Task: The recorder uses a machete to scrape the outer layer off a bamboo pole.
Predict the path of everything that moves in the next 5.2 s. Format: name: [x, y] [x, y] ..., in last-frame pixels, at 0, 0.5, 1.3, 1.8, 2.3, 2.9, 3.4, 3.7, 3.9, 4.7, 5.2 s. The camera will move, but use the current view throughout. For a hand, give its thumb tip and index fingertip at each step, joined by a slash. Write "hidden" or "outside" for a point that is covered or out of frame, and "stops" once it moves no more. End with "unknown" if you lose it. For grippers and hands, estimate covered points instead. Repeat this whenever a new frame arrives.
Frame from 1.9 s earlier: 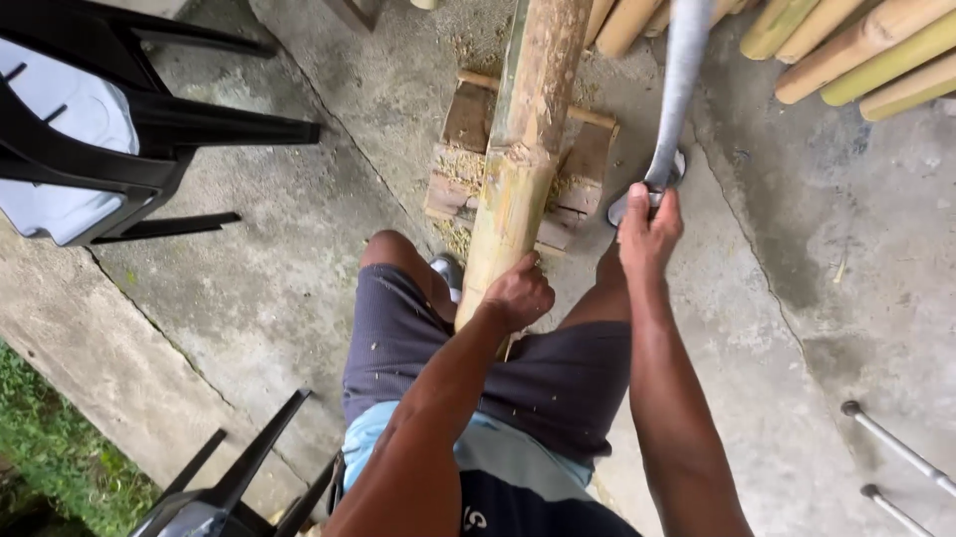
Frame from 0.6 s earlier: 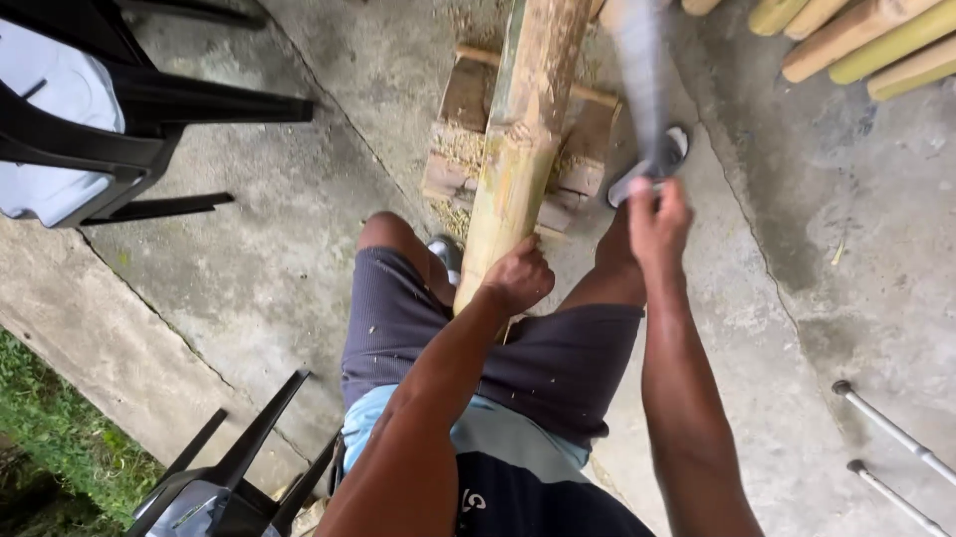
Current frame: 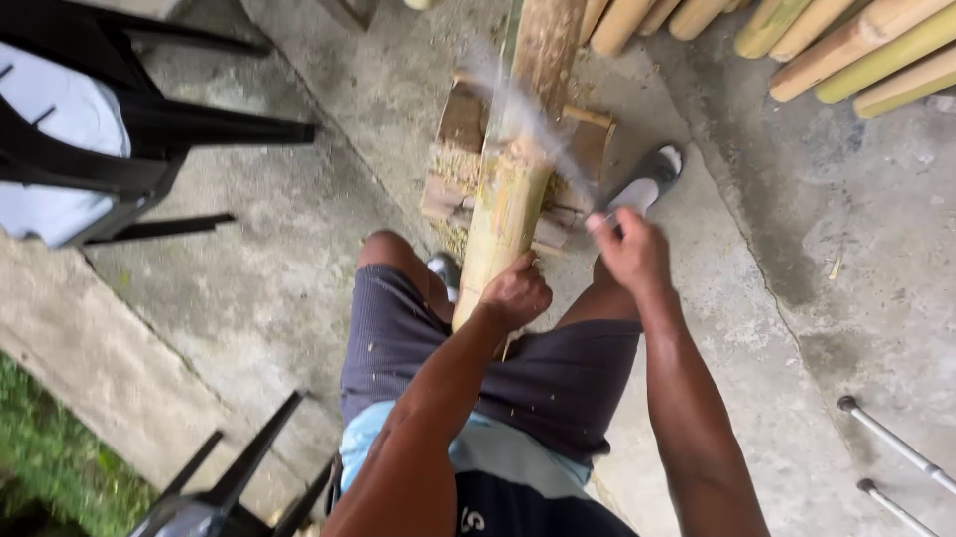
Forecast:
machete: [541, 134] [697, 112] [517, 150] [522, 152] [575, 239] [520, 162] [522, 172] [504, 196] [517, 169] [507, 244] [512, 263]
thick partly scraped bamboo pole: [520, 158] [523, 161] [520, 157] [520, 160] [513, 170] stops
left hand: [536, 294]/[528, 299] [536, 293]/[527, 293] [537, 290]/[528, 291] [539, 287]/[529, 290] [521, 337]/[514, 334] [519, 343]/[511, 341] [517, 344]/[508, 340] [518, 349]/[509, 345] [515, 348]/[509, 340] [519, 357]/[511, 351] [518, 349]/[510, 344]
right hand: [594, 212]/[616, 220] [636, 198]/[639, 210] [577, 221]/[600, 230] [558, 249]/[578, 247] [568, 274]/[586, 268] [580, 257]/[602, 248] [591, 256]/[604, 261] [584, 234]/[596, 236] [615, 210]/[630, 201] [609, 259]/[610, 246] [606, 294]/[617, 281]

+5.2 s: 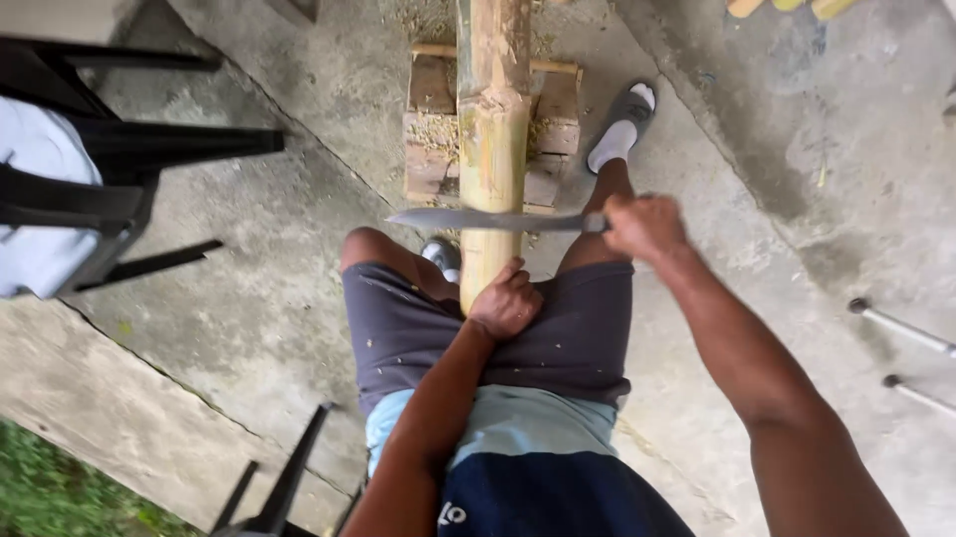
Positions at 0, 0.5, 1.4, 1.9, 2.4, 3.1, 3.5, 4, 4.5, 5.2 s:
machete: [511, 222] [506, 227] [518, 164] [520, 156] [529, 147] [499, 141] [469, 212] [509, 150] [512, 176] [521, 147]
left hand: [534, 304]/[525, 302] [531, 305]/[521, 302] [538, 282]/[524, 283] [538, 280]/[523, 279] [535, 281]/[522, 282] [537, 280]/[520, 280] [539, 282]/[524, 282] [540, 281]/[524, 282] [535, 281]/[520, 285] [562, 268]/[541, 276]
right hand: [610, 231]/[619, 216] [607, 251]/[619, 237] [596, 217]/[613, 217] [608, 197]/[618, 191] [645, 175]/[662, 168] [596, 179]/[607, 170] [574, 190]/[584, 182] [600, 175]/[618, 162] [609, 178]/[616, 167] [571, 177]/[576, 157]

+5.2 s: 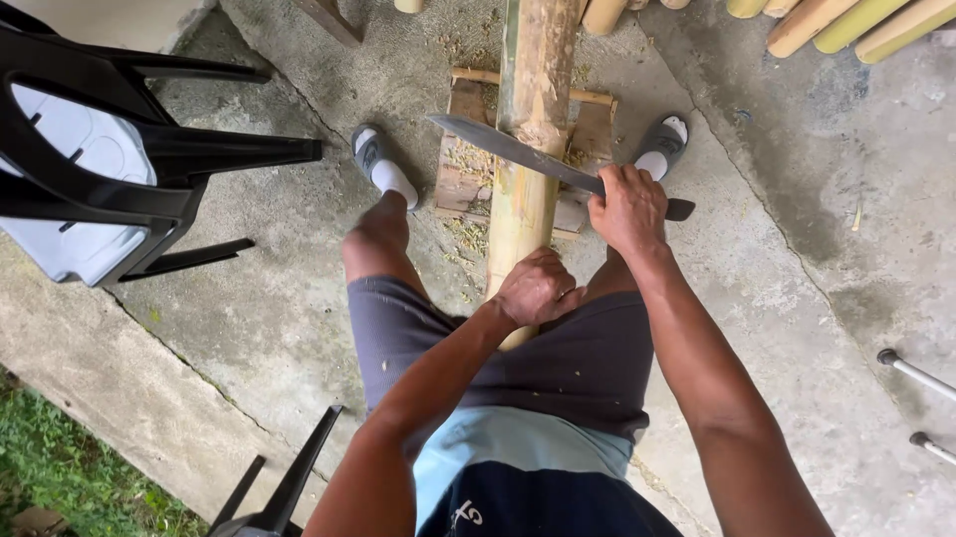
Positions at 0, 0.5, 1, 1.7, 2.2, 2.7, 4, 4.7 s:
machete: [550, 166] [539, 213] [544, 163] [532, 209] [533, 228] [543, 192] [539, 180] [544, 179]
left hand: [583, 291]/[561, 296] [491, 183]/[463, 200] [492, 135]/[467, 162] [484, 182]/[464, 193] [481, 196]/[462, 217] [483, 157]/[460, 181] [487, 142]/[467, 158] [487, 138]/[463, 160]
right hand: [598, 199]/[605, 179] [556, 234]/[595, 224] [560, 187]/[607, 187] [548, 225]/[598, 225] [551, 246]/[595, 240] [556, 208]/[600, 202] [552, 199]/[595, 196] [553, 195]/[595, 191]

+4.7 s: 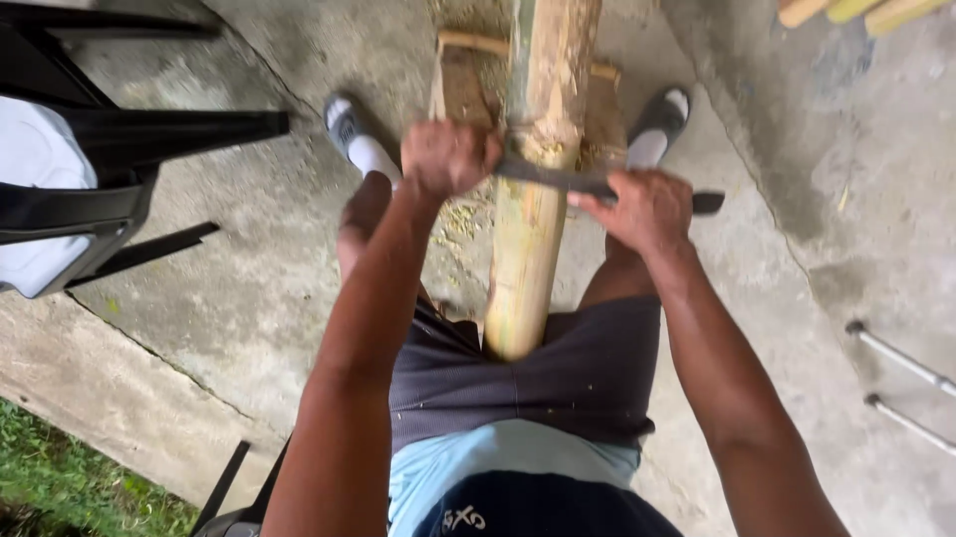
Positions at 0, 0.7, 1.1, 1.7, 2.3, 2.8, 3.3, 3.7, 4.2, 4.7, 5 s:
machete: [556, 178] [554, 160] [548, 231] [552, 221] [552, 216] [560, 178] [567, 152] [558, 219] [573, 247] [577, 252] [573, 199]
left hand: [492, 129]/[463, 151] [494, 126]/[471, 146] [494, 190]/[473, 210] [494, 179]/[466, 207] [493, 177]/[473, 209] [503, 137]/[480, 160] [509, 114]/[486, 143] [496, 181]/[476, 202] [504, 221]/[491, 244] [506, 228]/[501, 252] [505, 174]/[505, 184]
right hand: [568, 199]/[612, 193] [567, 180]/[620, 182] [564, 249]/[609, 250] [570, 240]/[614, 242] [572, 234]/[610, 234] [574, 198]/[625, 197] [585, 172]/[636, 170] [578, 235]/[620, 233] [592, 265]/[641, 247] [599, 262]/[651, 252] [590, 214]/[646, 200]

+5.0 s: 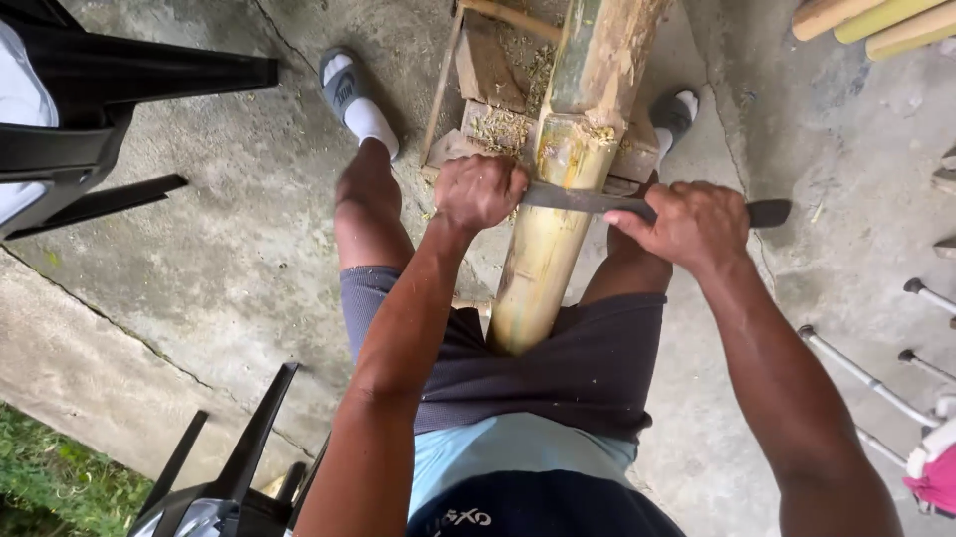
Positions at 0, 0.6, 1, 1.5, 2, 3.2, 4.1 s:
machete: [589, 201] [593, 187] [592, 167] [581, 213] [580, 247] [562, 282] [565, 277]
left hand: [520, 166]/[516, 176] [526, 145]/[519, 155] [532, 117]/[512, 136] [530, 170]/[503, 189] [529, 200]/[497, 225] [509, 241]/[485, 260] [508, 236]/[488, 252]
right hand: [606, 220]/[662, 212] [613, 208]/[667, 211] [614, 199]/[670, 210] [604, 235]/[653, 244] [598, 263]/[645, 271] [580, 300]/[625, 305] [578, 288]/[621, 289]

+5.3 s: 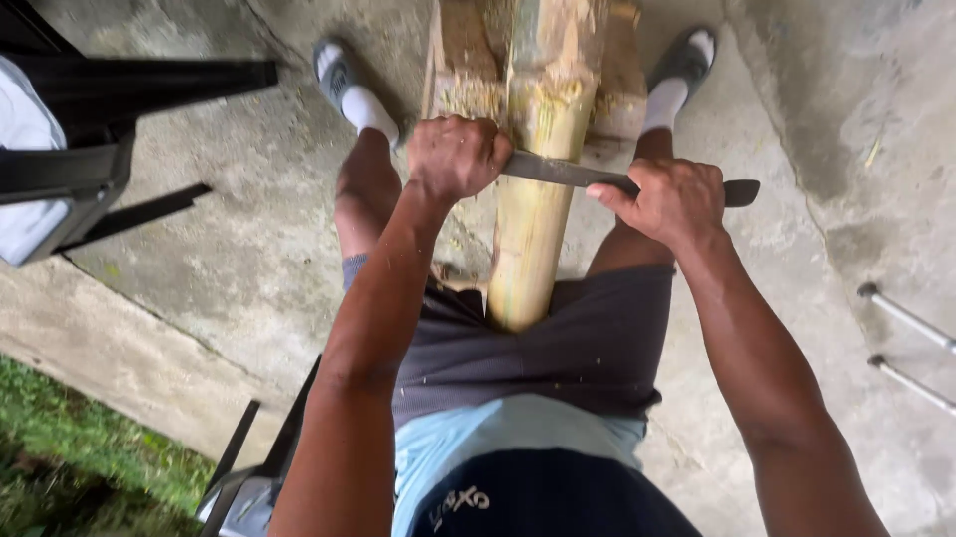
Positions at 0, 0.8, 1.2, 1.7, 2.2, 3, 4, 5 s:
machete: [568, 173] [557, 102] [551, 183] [554, 191] [563, 161] [553, 196] [562, 216] [582, 136]
left hand: [502, 132]/[483, 154] [520, 95]/[481, 62] [518, 183]/[476, 171] [522, 192]/[481, 182] [534, 163]/[487, 150] [518, 200]/[479, 200] [532, 212]/[494, 206] [536, 132]/[503, 125]
right hand: [590, 193]/[650, 199] [587, 119]/[622, 126] [579, 197]/[614, 213] [581, 203]/[616, 211] [590, 174]/[626, 186] [577, 202]/[607, 215] [592, 220]/[621, 229] [618, 156]/[652, 183]

